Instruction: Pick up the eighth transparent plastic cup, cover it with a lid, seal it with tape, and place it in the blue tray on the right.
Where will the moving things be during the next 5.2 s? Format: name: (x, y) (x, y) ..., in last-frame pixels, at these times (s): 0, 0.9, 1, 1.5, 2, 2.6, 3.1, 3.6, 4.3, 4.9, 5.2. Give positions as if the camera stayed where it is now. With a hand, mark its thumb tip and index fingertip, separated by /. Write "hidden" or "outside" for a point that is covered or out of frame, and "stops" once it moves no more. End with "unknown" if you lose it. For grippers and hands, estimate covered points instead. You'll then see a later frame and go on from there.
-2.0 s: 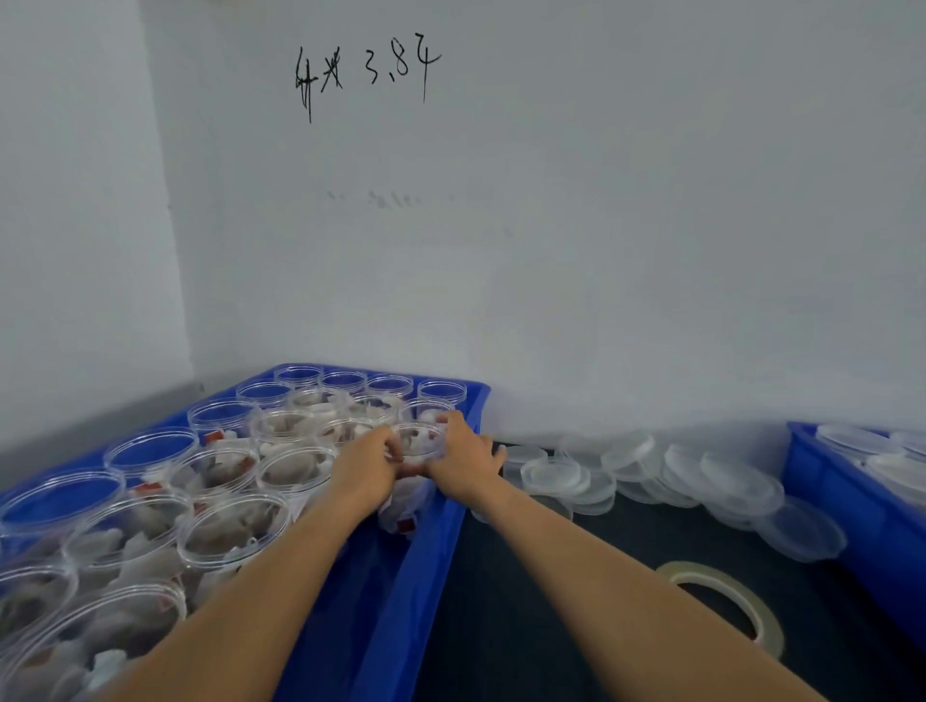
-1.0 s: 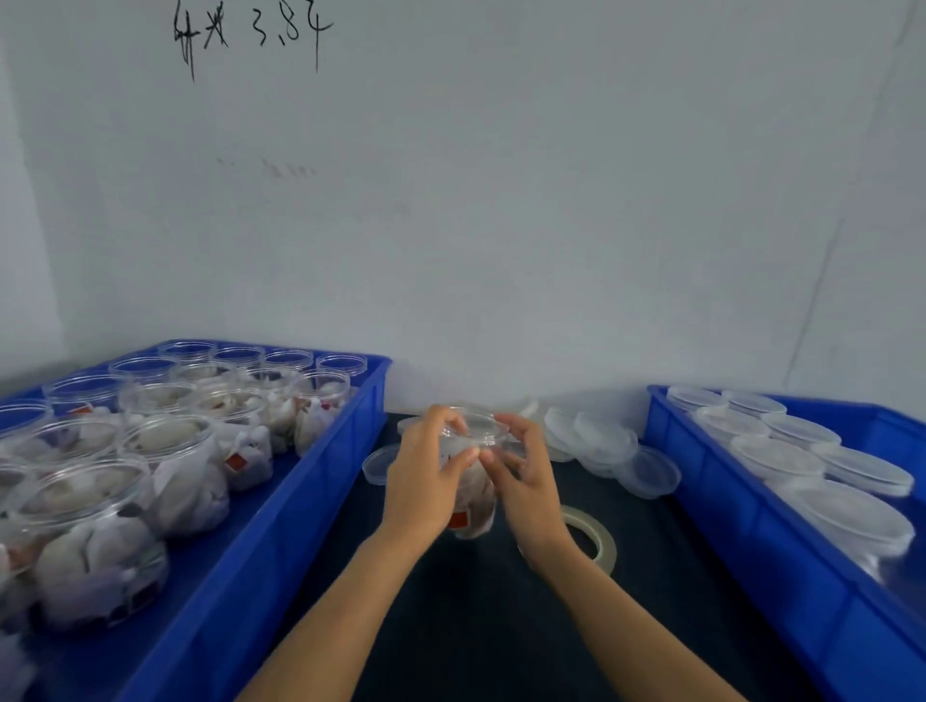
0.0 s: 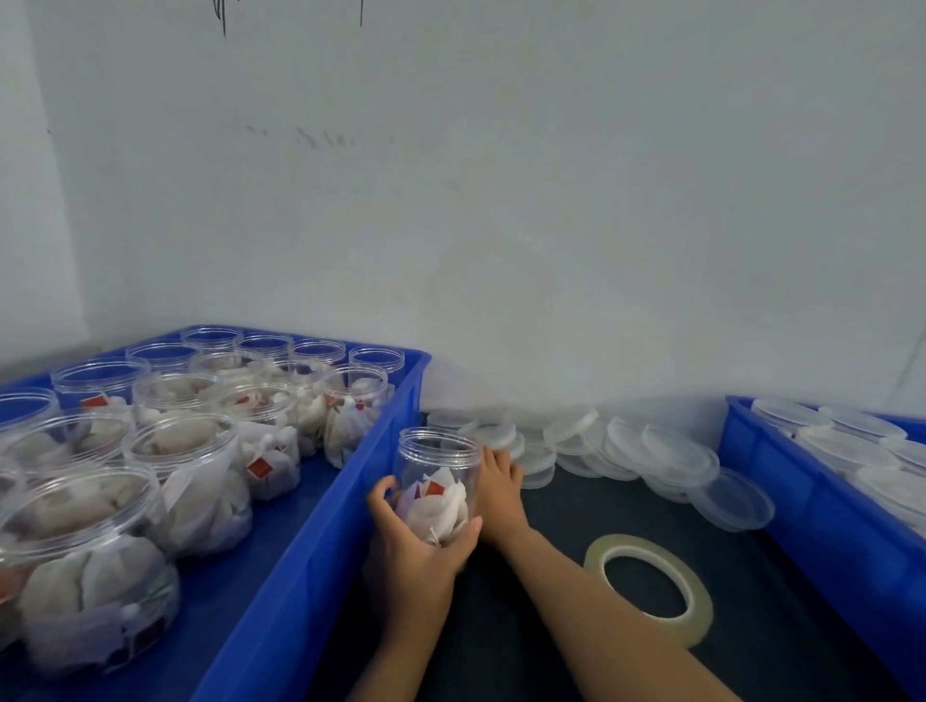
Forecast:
clear plastic cup filled with tea bags: (435, 495) (517, 521) (526, 527) (571, 564) (584, 573) (593, 573) (587, 564) (608, 572) (572, 543) (519, 541) (537, 539)
round translucent plastic lid: hidden (610, 564) (615, 567) (650, 556) (663, 561) (660, 550) (654, 555) (674, 542) (594, 500) (511, 477) (523, 481)
roll of yellowish clear tape: (648, 588) (648, 588) (648, 588) (648, 588) (648, 588) (648, 588) (648, 588) (648, 588) (648, 588) (674, 574) (649, 566)
left hand: (480, 521)/(399, 480) (542, 591)/(486, 491) (546, 599)/(502, 491) (581, 648)/(566, 511) (610, 617)/(544, 513) (579, 564)/(573, 536) (594, 580)/(537, 498) (614, 575)/(567, 523) (588, 614)/(533, 503) (548, 568)/(462, 485) (607, 587)/(609, 558)
right hand: (457, 475)/(463, 437) (585, 588)/(625, 500) (587, 586)/(629, 502) (638, 535)/(623, 502) (636, 531)/(637, 490) (657, 543)/(632, 474) (634, 542)/(622, 482) (665, 532)/(640, 475) (627, 523)/(628, 458) (626, 562)/(638, 589) (613, 583)/(595, 577)

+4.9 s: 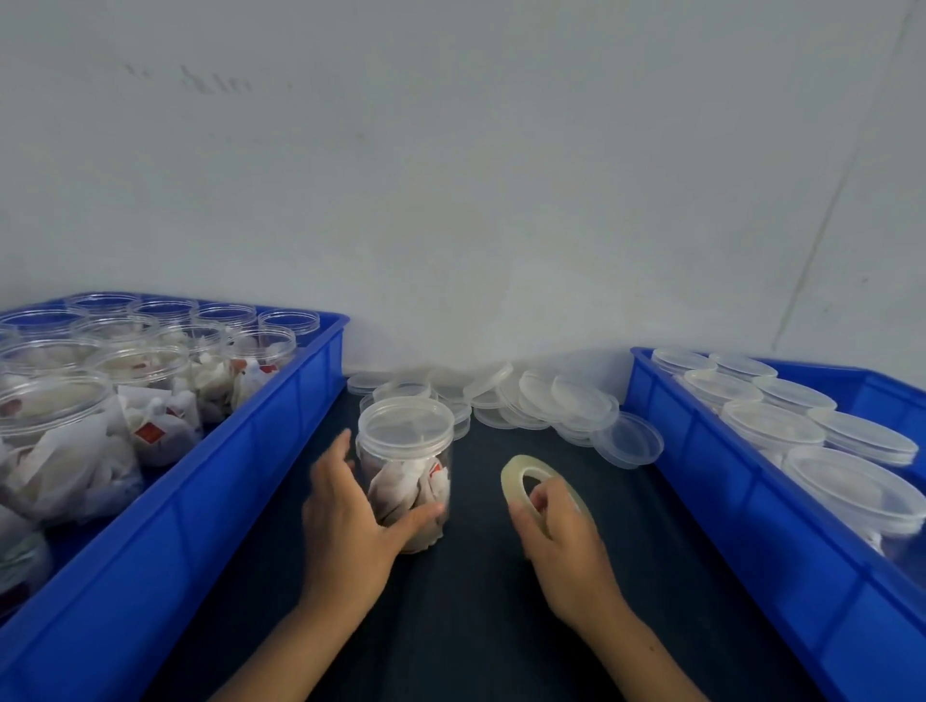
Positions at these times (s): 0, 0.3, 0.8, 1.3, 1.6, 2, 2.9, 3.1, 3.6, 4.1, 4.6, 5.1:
clear plastic cup filled with tea bags: (407, 482) (404, 472) (404, 472) (404, 472) (404, 472) (404, 472) (404, 472) (406, 481) (445, 509) (458, 522) (451, 524) (449, 525)
round translucent plastic lid: (405, 424) (406, 424) (406, 424) (406, 424) (406, 424) (406, 424) (406, 424) (406, 424) (454, 436) (468, 445) (459, 445) (456, 445)
roll of yellowish clear tape: (546, 499) (517, 491) (505, 504) (506, 507) (501, 512) (494, 511) (509, 483) (518, 470) (507, 456) (525, 476) hidden hidden
left hand: (437, 506)/(358, 435) (480, 514)/(482, 488) (465, 525)/(471, 513) (473, 520)/(470, 500) (464, 523)/(463, 520) (463, 520)/(460, 523) (441, 471)/(399, 428) (448, 496)/(366, 402) (474, 490)/(415, 389) (493, 510)/(462, 426) (499, 483)/(450, 434) (502, 491)/(449, 434)
right hand: (513, 496)/(523, 519) (495, 514)/(478, 509) (466, 532)/(458, 513) (464, 529)/(460, 516) (461, 541)/(455, 523) (459, 546)/(450, 525) (503, 505)/(502, 530) (499, 495)/(508, 529) (506, 463)/(520, 505) (495, 459)/(510, 508) (497, 462)/(506, 507) (492, 471)/(504, 513)

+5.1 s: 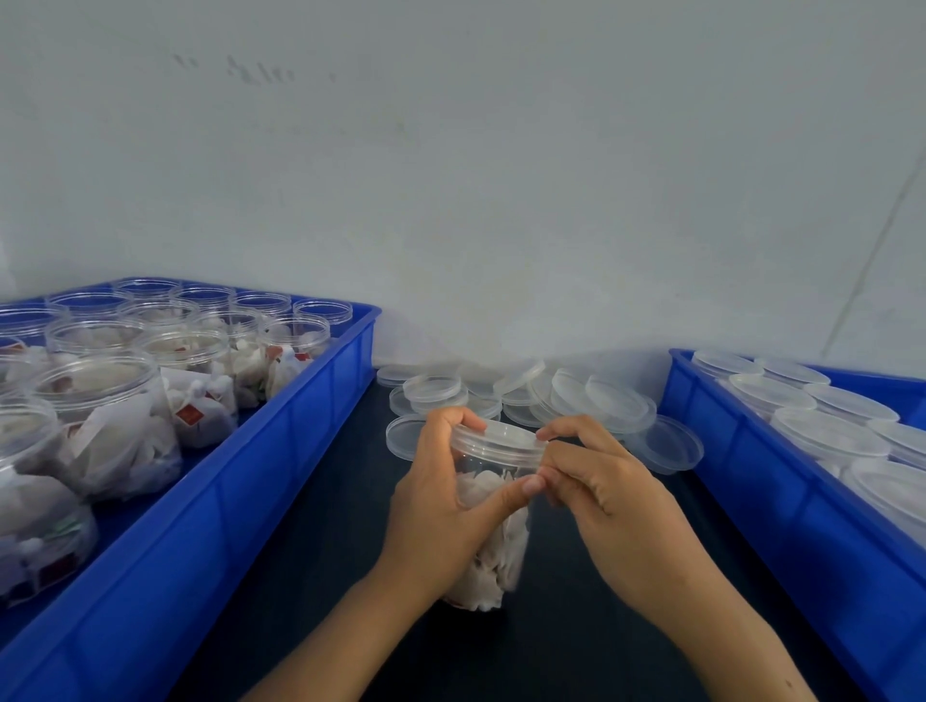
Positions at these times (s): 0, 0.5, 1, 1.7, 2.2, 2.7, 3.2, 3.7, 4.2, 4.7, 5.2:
clear plastic cup filled with tea bags: (491, 521) (491, 522) (489, 524) (474, 522) (473, 528) (474, 517) (460, 515) (468, 520) stops
round translucent plastic lid: (498, 440) (498, 439) (497, 440) (488, 441) (490, 445) (493, 441) (469, 438) (484, 443) (479, 441) (465, 436) (478, 445)
roll of yellowish clear tape: hidden hidden hidden (570, 477) (554, 470) (545, 478) (535, 487) (569, 478) (541, 473) (567, 479) (560, 484)
left hand: (547, 490)/(489, 428) (539, 476)/(489, 426) (534, 470)/(490, 430) (520, 470)/(481, 431) (507, 473)/(477, 433) (480, 435)/(473, 412) (512, 475)/(457, 419) (516, 494)/(471, 420) (500, 474)/(456, 430) (527, 478)/(448, 399) (516, 503)/(465, 420)
right hand: (535, 468)/(548, 513) (535, 460)/(543, 511) (539, 462)/(550, 507) (558, 469)/(546, 427) (551, 458)/(533, 396) (539, 466)/(523, 411) (507, 482)/(518, 418) (546, 468)/(551, 411) (526, 473)/(516, 406) (511, 493)/(521, 402) (547, 474)/(556, 423)

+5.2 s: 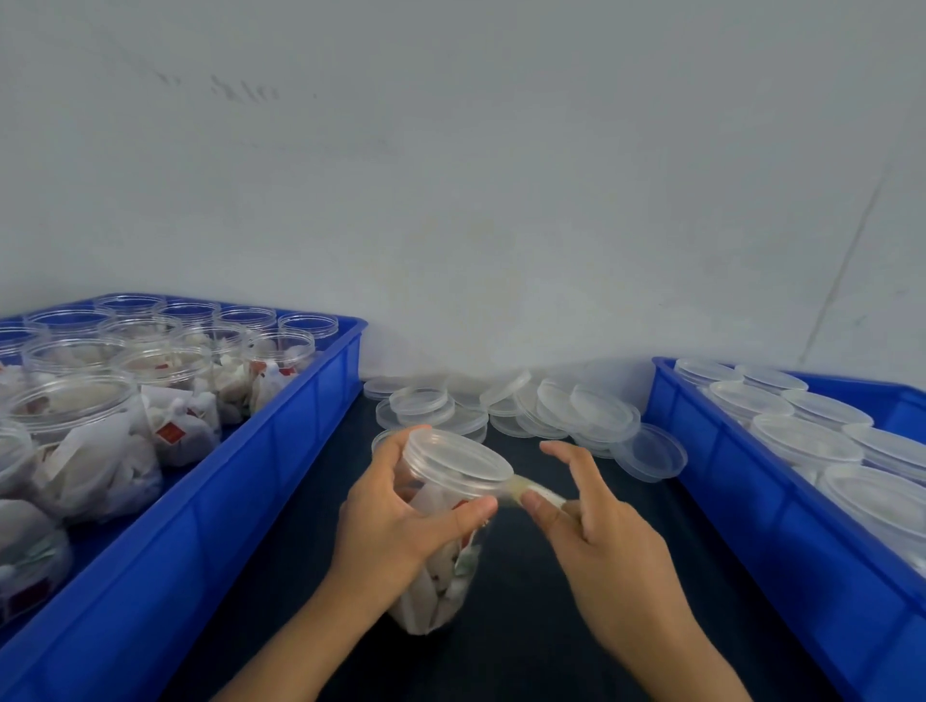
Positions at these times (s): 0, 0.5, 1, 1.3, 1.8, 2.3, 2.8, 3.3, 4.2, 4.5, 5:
round translucent plastic lid: (459, 459) (466, 463) (468, 464) (461, 455) (441, 452) (467, 467) (479, 466) (450, 461) (460, 467) (469, 458) (440, 458)
roll of yellowish clear tape: (540, 496) (542, 497) (532, 496) (515, 492) (526, 506) (557, 506) (549, 504) (513, 494) (521, 507) stops
left hand: (495, 517)/(446, 434) (497, 523)/(460, 442) (482, 519)/(443, 440) (461, 470)/(432, 414) (485, 503)/(415, 439) (495, 531)/(449, 451) (483, 502)/(475, 457) (497, 515)/(437, 432) (477, 539)/(434, 433) (478, 491)/(447, 435) (492, 506)/(428, 433)
right hand: (527, 487)/(536, 436) (519, 489)/(503, 437) (518, 496)/(491, 433) (509, 496)/(505, 426) (510, 515)/(504, 453) (529, 497)/(522, 436) (529, 503)/(509, 437) (504, 505)/(499, 428) unknown

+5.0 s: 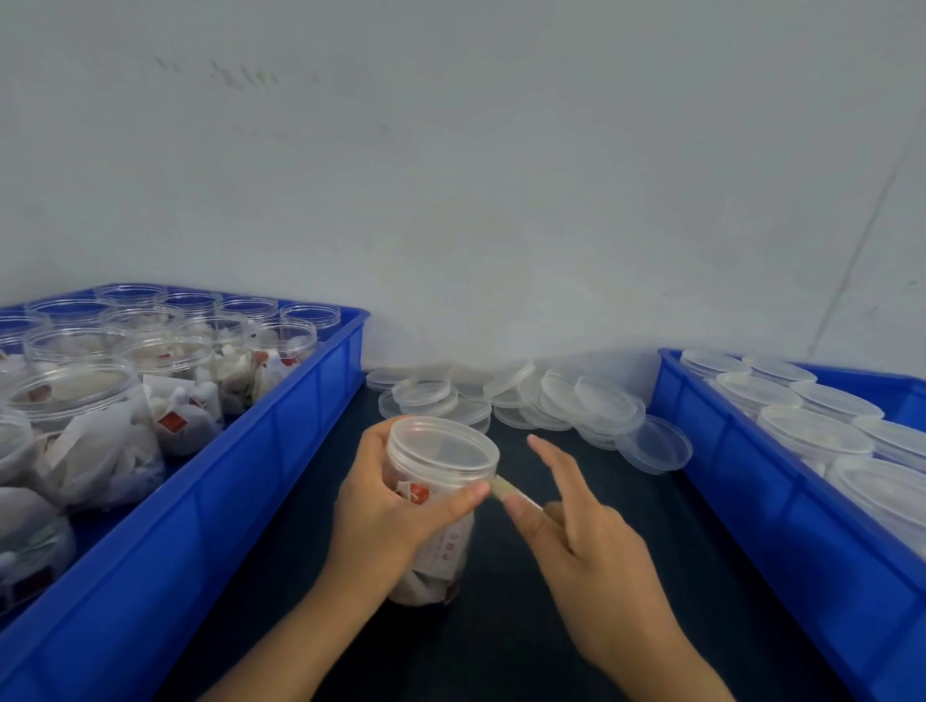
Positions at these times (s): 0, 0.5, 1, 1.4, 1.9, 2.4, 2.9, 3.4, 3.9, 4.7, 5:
clear plastic cup filled with tea bags: (435, 518) (453, 536) (461, 525) (442, 527) (433, 530) (447, 547) (448, 535) (425, 528) (445, 541) stops
round translucent plastic lid: (443, 447) (467, 457) (475, 455) (446, 455) (444, 450) (462, 467) (456, 458) (434, 450) (457, 461) (461, 466) (463, 467)
roll of yellowish clear tape: (525, 504) (551, 491) (547, 507) (509, 491) (540, 481) (544, 490) (556, 497) (524, 504) (551, 494) (537, 508) (545, 497)
left hand: (495, 495)/(431, 423) (494, 516)/(467, 441) (474, 467)/(458, 418) (505, 511)/(442, 427) (480, 508)/(443, 431) (485, 536)/(440, 430) (518, 533)/(437, 399) (465, 504)/(429, 423) (485, 517)/(456, 434) (519, 547)/(455, 423) (518, 526)/(457, 424)
right hand: (508, 494)/(522, 417) (529, 490)/(520, 427) (518, 496)/(521, 440) (499, 508)/(498, 424) (534, 496)/(521, 427) (539, 510)/(499, 424) (496, 520)/(493, 478) (496, 502)/(505, 450) (531, 497)/(521, 458) (495, 504)/(488, 446) (524, 485)/(529, 476)

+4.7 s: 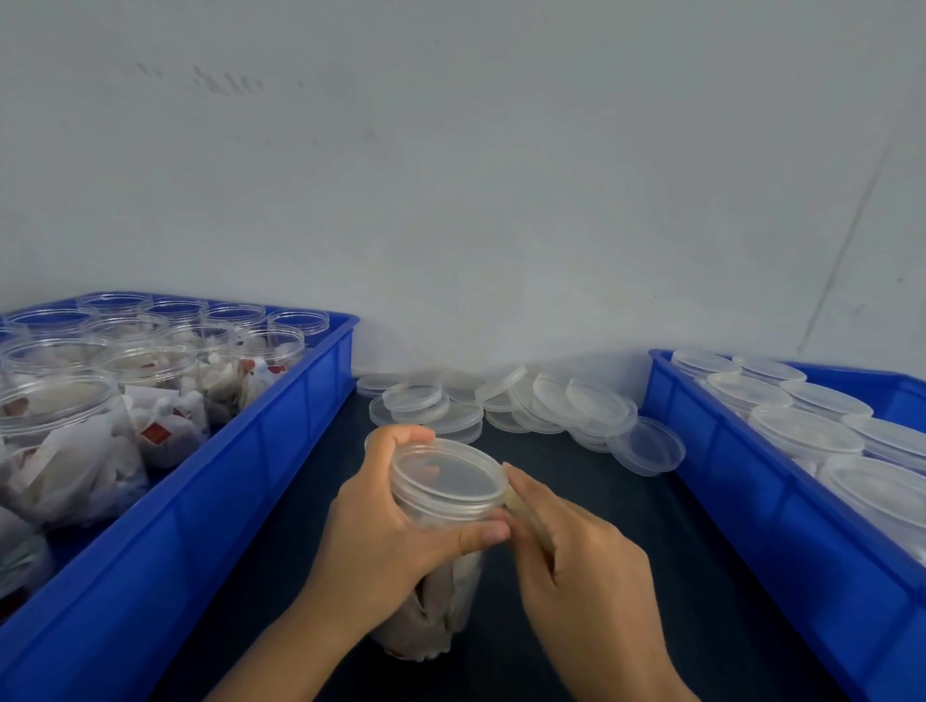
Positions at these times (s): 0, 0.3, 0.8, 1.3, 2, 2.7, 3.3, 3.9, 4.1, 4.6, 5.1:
clear plastic cup filled with tea bags: (435, 560) (435, 556) (444, 519) (453, 515) (461, 510) (447, 537) (452, 547) (455, 549) (468, 537) (584, 480) outside
round translucent plastic lid: (449, 475) (451, 476) (466, 490) (473, 488) (483, 479) (461, 474) (453, 472) (454, 474) (468, 463) (585, 386) outside
roll of yellowish clear tape: (527, 517) (535, 504) (530, 519) (525, 514) (574, 499) (552, 528) stops
left hand: (508, 557)/(444, 430) (508, 536)/(445, 431) (525, 558)/(461, 443) (523, 551)/(458, 455) (547, 552)/(476, 446) (524, 537)/(447, 448) (522, 522)/(439, 445) (516, 525)/(439, 445) (542, 507)/(455, 440) (633, 414)/(563, 363) outside
right hand: (484, 512)/(477, 453) (513, 493)/(519, 483) (514, 504)/(527, 538) (526, 507)/(532, 548) (569, 498)/(574, 538) (499, 509)/(507, 513) (498, 487)/(473, 439) (481, 494)/(473, 445) (487, 482)/(484, 434) (654, 386)/(599, 383) outside

